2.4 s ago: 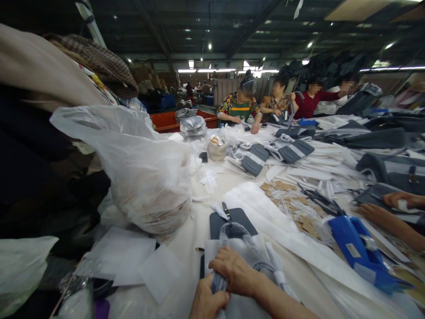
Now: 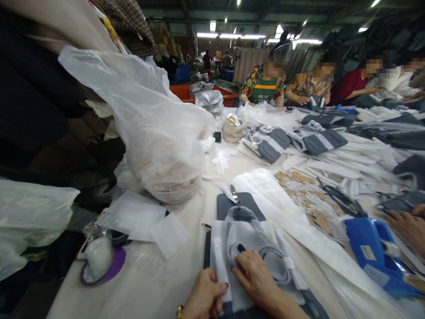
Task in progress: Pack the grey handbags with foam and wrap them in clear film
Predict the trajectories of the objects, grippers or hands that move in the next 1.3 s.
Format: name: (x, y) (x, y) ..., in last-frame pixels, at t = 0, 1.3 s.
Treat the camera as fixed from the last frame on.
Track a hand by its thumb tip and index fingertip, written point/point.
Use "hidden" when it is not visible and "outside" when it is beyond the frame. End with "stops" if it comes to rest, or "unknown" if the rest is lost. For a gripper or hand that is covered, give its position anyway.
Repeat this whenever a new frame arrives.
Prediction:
grey bag strap: (235, 253) (240, 266)
left hand: (233, 280)/(220, 285) (233, 269)/(230, 266)
right hand: (236, 270)/(236, 272) (239, 292)/(239, 291)

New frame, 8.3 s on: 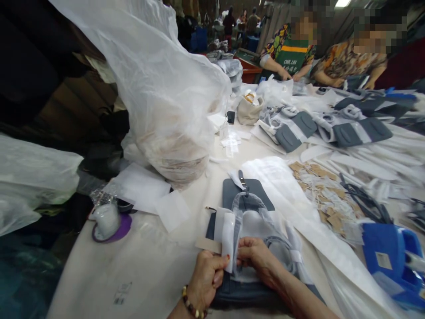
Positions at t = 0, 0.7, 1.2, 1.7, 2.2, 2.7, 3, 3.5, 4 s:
small white foam strip: (211, 245) (234, 255) (236, 256) (230, 253) (235, 255) (233, 254) (232, 254) stops
left hand: (231, 257)/(231, 269) (218, 268)/(221, 244) (218, 268)/(221, 243) (232, 252)/(230, 256) (236, 252)/(234, 251) (235, 250)/(237, 251) (235, 252)/(238, 252) (234, 251)/(238, 253) (233, 257)/(235, 256)
right hand: (238, 256)/(236, 255) (232, 252)/(237, 257) (234, 248)/(237, 258) (232, 247)/(237, 258) (238, 253)/(238, 256) (236, 251)/(237, 258) (235, 250)/(238, 258) (237, 251)/(240, 259) (237, 254)/(240, 258)

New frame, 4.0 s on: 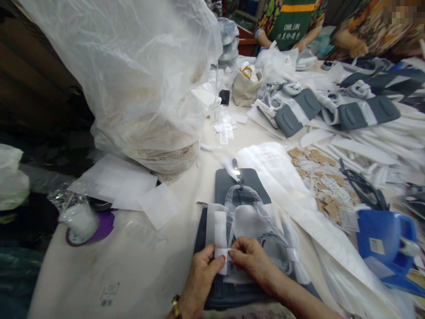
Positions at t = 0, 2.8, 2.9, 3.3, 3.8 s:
small white foam strip: (222, 254) hidden (227, 253) (218, 258) (223, 241)
right hand: (230, 254)/(234, 258) outside (416, 312)/(400, 304) (221, 262)/(215, 263) (222, 252)/(218, 232)

